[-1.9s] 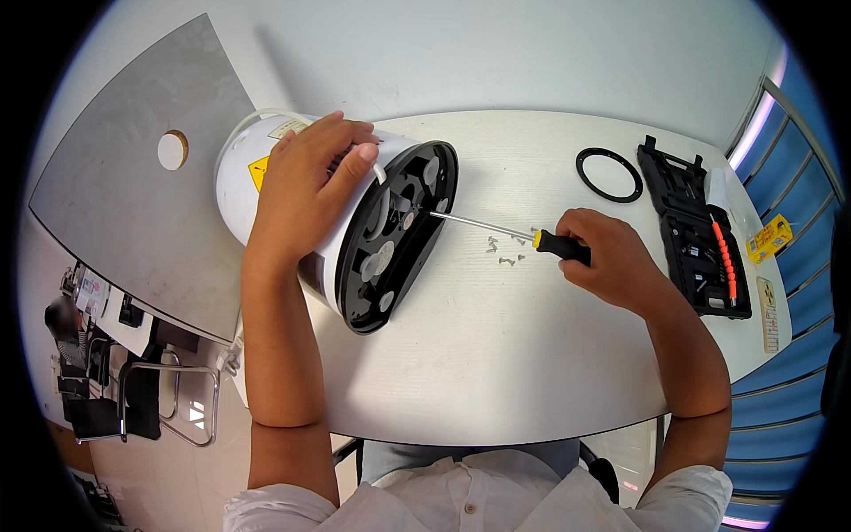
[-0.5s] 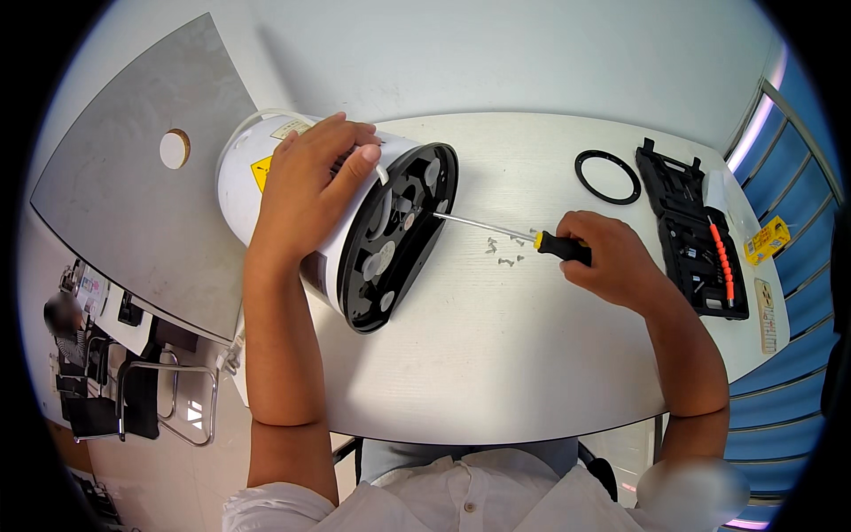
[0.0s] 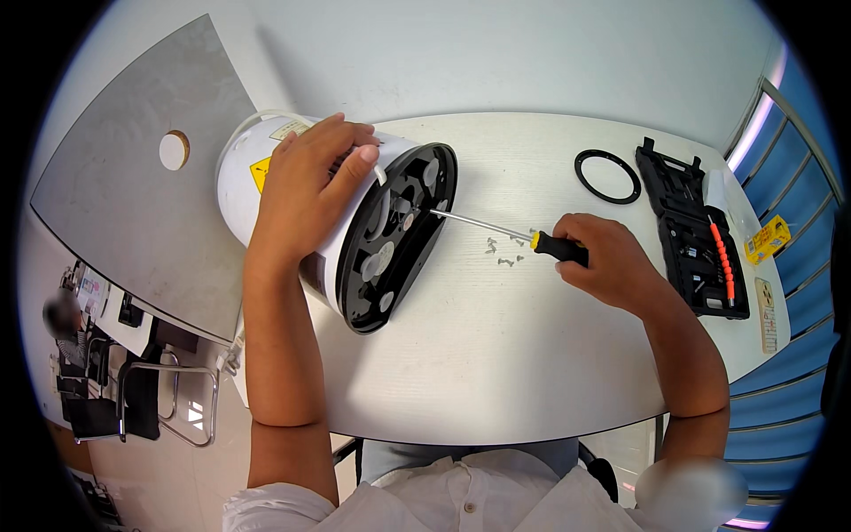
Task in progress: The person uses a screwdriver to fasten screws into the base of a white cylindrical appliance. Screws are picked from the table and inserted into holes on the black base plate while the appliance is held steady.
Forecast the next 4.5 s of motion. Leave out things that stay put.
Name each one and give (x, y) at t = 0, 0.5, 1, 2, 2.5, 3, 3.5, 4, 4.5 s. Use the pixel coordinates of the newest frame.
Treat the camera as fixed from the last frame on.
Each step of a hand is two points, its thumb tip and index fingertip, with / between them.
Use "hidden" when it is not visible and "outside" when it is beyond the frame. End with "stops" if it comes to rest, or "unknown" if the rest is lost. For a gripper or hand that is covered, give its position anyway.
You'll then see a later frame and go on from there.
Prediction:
black and yellow screwdriver: (536, 241) (531, 253) (529, 248) (533, 243) (532, 243) (536, 240) (538, 239) (556, 251) (603, 243)
left hand: (376, 147)/(367, 141) (375, 149)/(368, 142) (372, 148)/(365, 140) (376, 148)/(367, 141) (374, 147)/(364, 138) (375, 147)/(365, 139) (376, 147)/(366, 142) (368, 149)/(361, 121) (493, 270)/(492, 248)
right hand: (568, 265)/(567, 249) (566, 282)/(564, 268) (556, 275)/(559, 255) (563, 268)/(569, 253) (563, 269)/(566, 248) (561, 263)/(564, 243) (565, 266)/(572, 242) (592, 267)/(589, 247) (641, 254)/(637, 247)

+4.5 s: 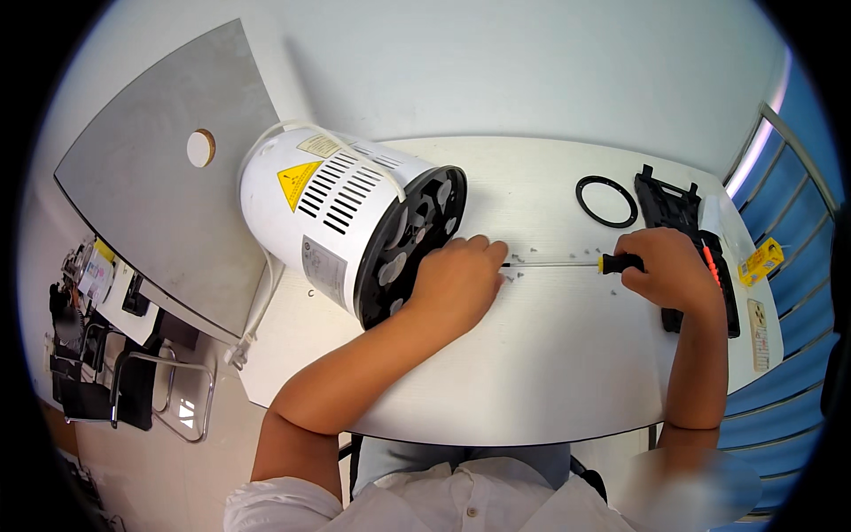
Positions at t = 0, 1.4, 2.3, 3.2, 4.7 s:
black and yellow screwdriver: (600, 263) (540, 237) (538, 242) (538, 239) (542, 232)
left hand: (498, 283)/(498, 263) (397, 172)/(394, 145) (416, 178)/(410, 166) (407, 182)/(405, 168) (408, 183)/(406, 168)
right hand: (633, 274)/(631, 268) (565, 263)/(564, 256) (562, 268)/(562, 264) (553, 262)/(556, 257) (560, 255)/(565, 239)

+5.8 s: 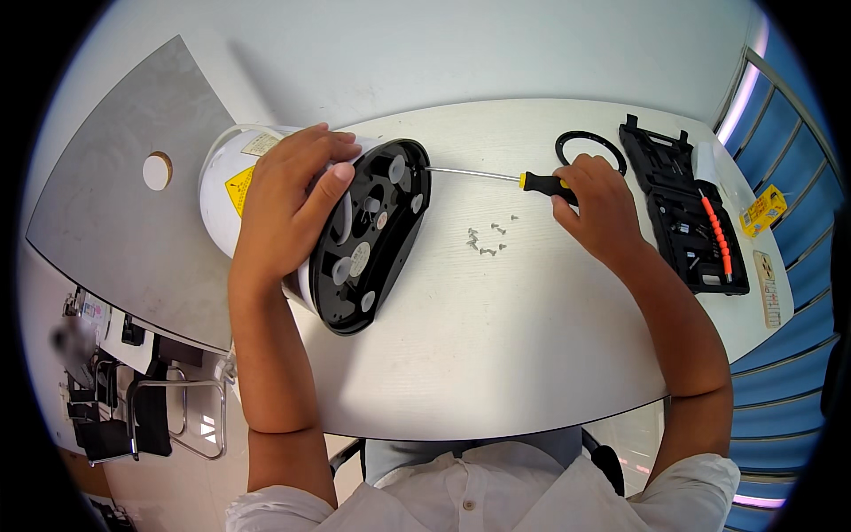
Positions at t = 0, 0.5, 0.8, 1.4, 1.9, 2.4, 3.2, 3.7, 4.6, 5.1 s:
black and yellow screwdriver: (523, 181) (522, 179) (522, 182) (521, 190) (521, 188) (521, 193) (519, 198) (520, 197) (520, 198) (540, 197)
left hand: (347, 167)/(347, 150) (348, 165)/(346, 150) (347, 167)/(347, 150) (346, 167)/(346, 151) (348, 166)/(348, 149) (347, 168)/(347, 151) (348, 167)/(348, 150) (347, 166)/(343, 151) (349, 168)/(346, 149) (338, 161)/(336, 126)
right hand: (556, 200)/(563, 182) (552, 202)/(563, 182) (558, 201)/(563, 183) (549, 211)/(562, 192) (549, 209)/(559, 196) (542, 215)/(554, 195) (548, 218)/(547, 201) (538, 219)/(546, 200) (545, 217)/(546, 200) (566, 208)/(565, 198)

